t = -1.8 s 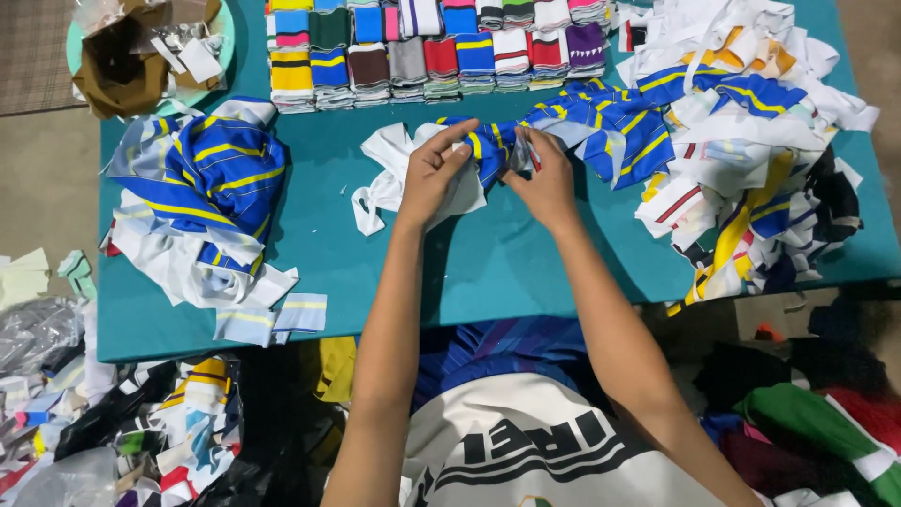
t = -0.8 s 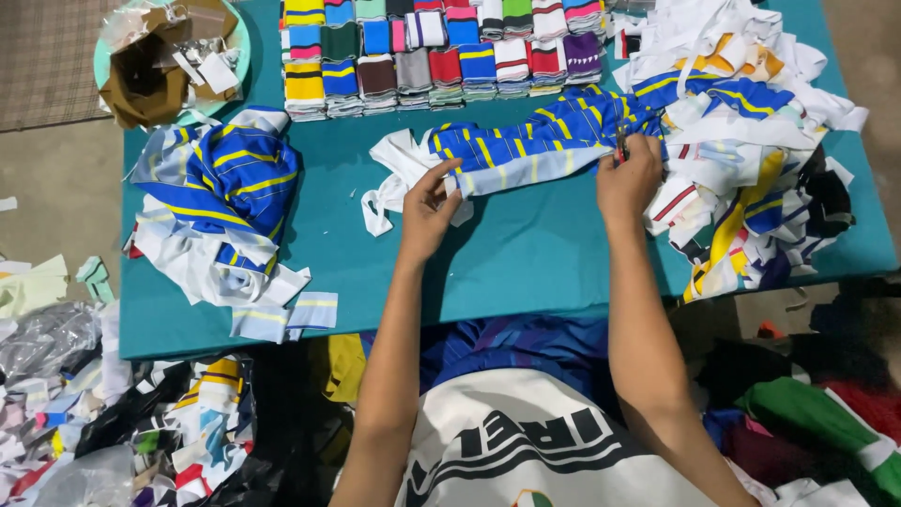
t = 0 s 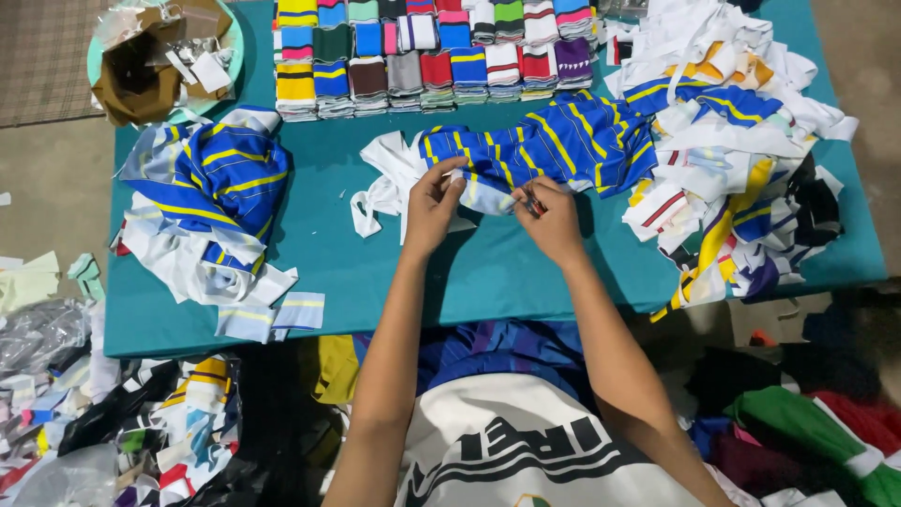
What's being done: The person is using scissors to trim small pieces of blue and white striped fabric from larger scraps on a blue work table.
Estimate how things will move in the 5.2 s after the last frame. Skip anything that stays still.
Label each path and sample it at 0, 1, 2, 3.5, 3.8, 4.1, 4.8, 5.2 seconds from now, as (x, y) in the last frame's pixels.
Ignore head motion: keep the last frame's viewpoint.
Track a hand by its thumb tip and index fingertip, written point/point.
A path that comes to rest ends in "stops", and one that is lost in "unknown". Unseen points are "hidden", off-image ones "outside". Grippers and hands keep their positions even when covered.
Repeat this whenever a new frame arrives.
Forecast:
small red-handled scissors: (532, 203) (516, 204) (486, 177) (485, 182) (482, 182) (514, 178) (580, 151) (552, 174)
left hand: (461, 182)/(467, 157) (446, 166)/(451, 146) (478, 170)/(467, 109) (482, 192)/(477, 122) (476, 197)/(476, 128) (465, 192)/(462, 127) (451, 160)/(452, 127) (448, 161)/(455, 142)
right hand: (518, 204)/(511, 197) (490, 204)/(495, 195) (491, 161)/(477, 190) (487, 156)/(481, 192) (488, 161)/(479, 194) (507, 173)/(507, 192) (571, 138)/(564, 146) (540, 170)/(546, 164)

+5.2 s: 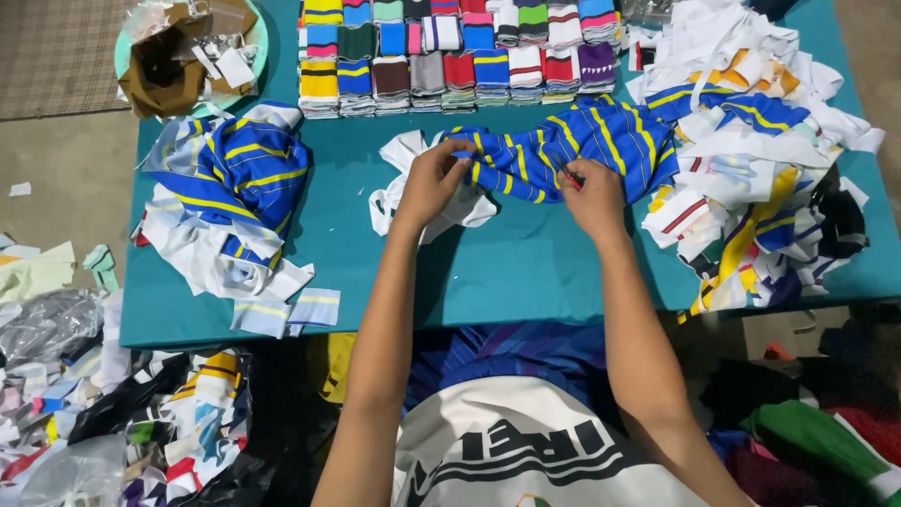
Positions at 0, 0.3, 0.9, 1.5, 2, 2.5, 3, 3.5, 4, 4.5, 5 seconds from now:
small red-handled scissors: (572, 179) (567, 176) (568, 169) (573, 154) (547, 157) (514, 172) (507, 172) stops
left hand: (470, 163)/(477, 144) (467, 164)/(478, 143) (474, 167)/(485, 146) (474, 171)/(482, 154) (493, 166)/(494, 129) (496, 159)/(492, 107) (500, 161)/(496, 98) (498, 174)/(500, 109) (503, 180)/(502, 111) (500, 183)/(501, 113) (499, 189)/(502, 116)
right hand: (560, 174)/(566, 168) (553, 185)/(565, 168) (559, 174)/(570, 160) (563, 161)/(565, 153) (533, 145)/(528, 148) (527, 160)/(501, 172) (519, 172)/(498, 182) (515, 168)/(495, 184) (512, 169)/(499, 190) (511, 163)/(504, 196) (510, 163)/(506, 199)

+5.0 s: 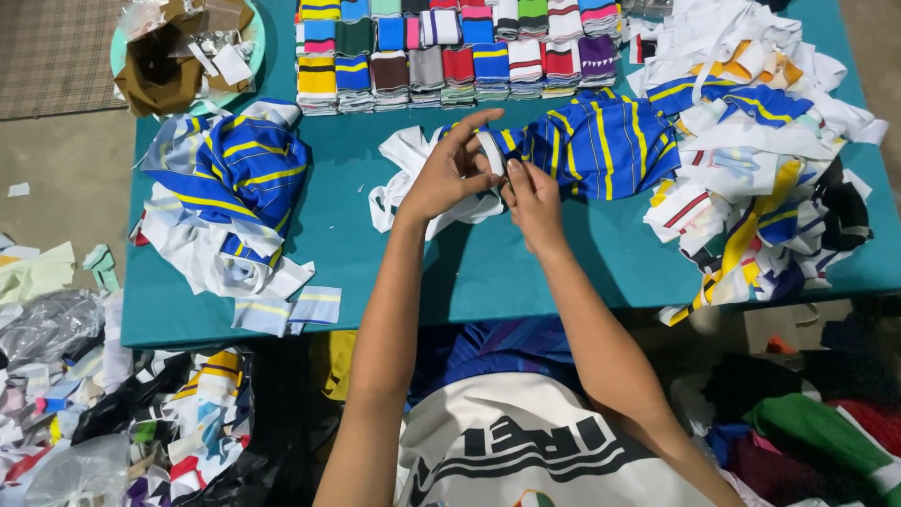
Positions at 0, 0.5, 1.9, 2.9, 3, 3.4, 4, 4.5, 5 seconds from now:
blue fabric with yellow stripes and white edge: (580, 145) (581, 145) (560, 144) (579, 141) (578, 141) (579, 143) (576, 144) (562, 147) (551, 147)
small red-handled scissors: (505, 172) (505, 173) (599, 99) (531, 166) (529, 167) (530, 172) (541, 162) (551, 166) (564, 148)
left hand: (500, 186)/(503, 112) (500, 187)/(507, 117) (479, 163)/(487, 142) (492, 159)/(499, 136) (492, 157)/(500, 134) (489, 177)/(510, 124) (488, 160)/(490, 147) (474, 172)/(467, 135) (483, 150)/(456, 161)
right hand: (512, 159)/(507, 195) (510, 161)/(507, 196) (587, 118)/(606, 87) (524, 166)/(517, 159) (526, 168)/(518, 159) (527, 172)/(521, 150) (537, 169)/(525, 169) (549, 171)/(544, 154) (558, 149)/(571, 122)

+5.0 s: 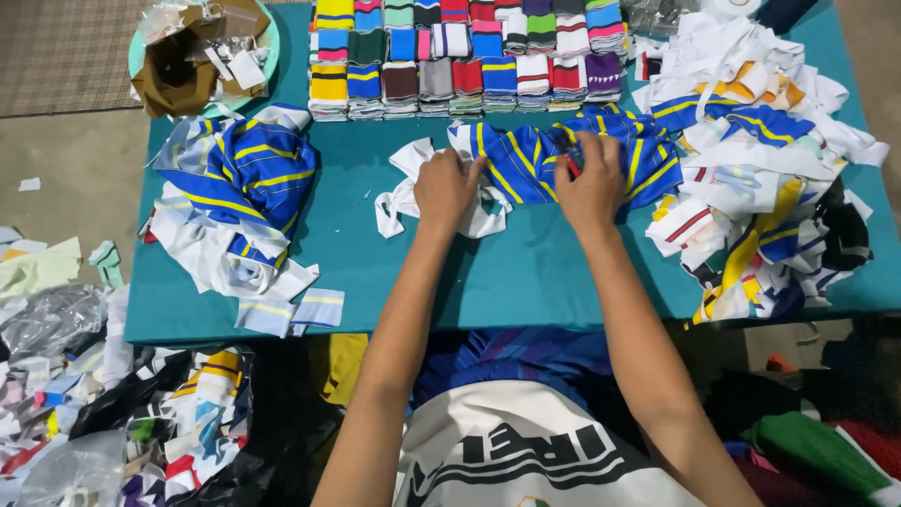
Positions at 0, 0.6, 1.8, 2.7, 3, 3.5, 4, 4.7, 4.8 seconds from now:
blue fabric with yellow stripes and white edge: (556, 159) (566, 150) (578, 151) (580, 151) (587, 154) stops
small red-handled scissors: (569, 161) (586, 162) (560, 166) (560, 154) (565, 161) (512, 186) stops
left hand: (488, 160)/(462, 170) (484, 138)/(491, 145) (494, 149)/(481, 89) (498, 154)/(496, 132) (496, 154)/(496, 121) (504, 167)/(509, 108) (490, 153)/(497, 113) (512, 179)/(516, 114) (513, 180)/(516, 115)
right hand: (563, 161)/(576, 136) (579, 162)/(575, 146) (524, 172)/(538, 154) (547, 156)/(542, 147) (540, 158)/(560, 130) (525, 177)/(501, 194) (522, 179)/(502, 198) (524, 172)/(501, 197) (523, 172)/(504, 197)

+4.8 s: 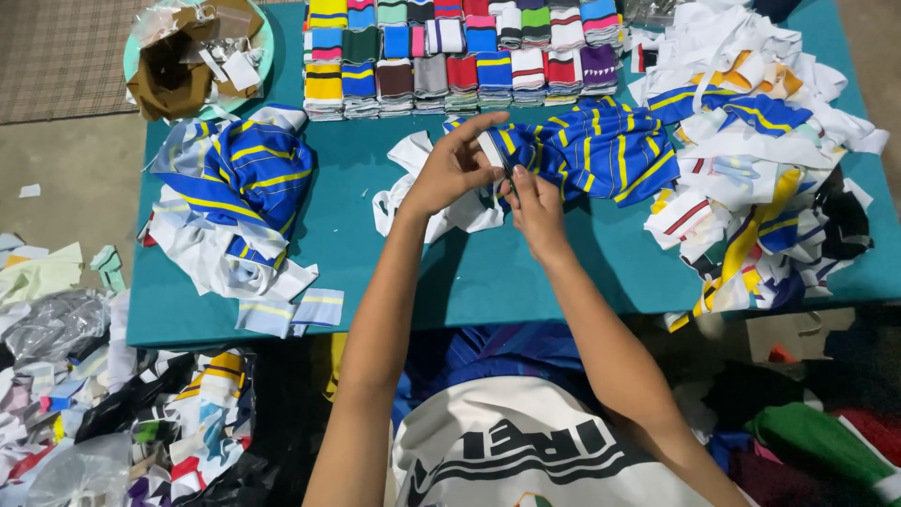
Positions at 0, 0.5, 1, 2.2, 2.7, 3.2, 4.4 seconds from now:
blue fabric with yellow stripes and white edge: (583, 149) (584, 149) (584, 150) (549, 134) (556, 148) (564, 149) (571, 148)
small red-handled scissors: (511, 182) (509, 180) (508, 179) (629, 136) (609, 149) (492, 193) (496, 190)
left hand: (509, 176)/(511, 111) (506, 179)/(510, 114) (504, 189)/(511, 116) (456, 145)/(452, 109) (471, 163)/(475, 131) (467, 158)/(474, 113) (488, 187)/(497, 125)
right hand: (520, 167)/(502, 193) (517, 166)/(504, 190) (517, 165)/(503, 194) (617, 133)/(614, 121) (592, 150)/(612, 134) (502, 183)/(482, 195) (501, 170)/(492, 203)

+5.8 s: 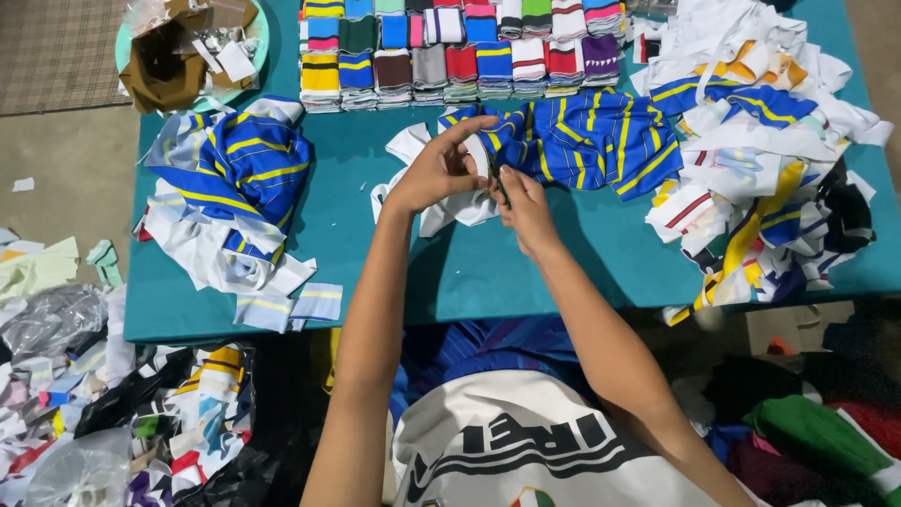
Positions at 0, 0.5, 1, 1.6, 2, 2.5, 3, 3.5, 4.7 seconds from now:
blue fabric with yellow stripes and white edge: (574, 141) (575, 141) (556, 140) (557, 139) (575, 142) stops
small red-handled scissors: (498, 180) (502, 187) (609, 143) (586, 148) (526, 168) (495, 178) (499, 177) (500, 178) (545, 178)
left hand: (491, 188)/(499, 114) (483, 179)/(489, 122) (442, 144)/(448, 110) (460, 146)/(471, 127) (477, 147)/(482, 105) (484, 158)/(484, 93) (497, 172)/(491, 107) (500, 178)/(496, 111) (476, 176)/(476, 120)
right hand: (503, 166)/(489, 190) (506, 171)/(493, 198) (599, 139)/(604, 128) (585, 160)/(591, 146) (537, 162)/(513, 181) (507, 170)/(484, 193) (506, 164)/(492, 191) (506, 163)/(492, 190) (526, 166)/(526, 173)

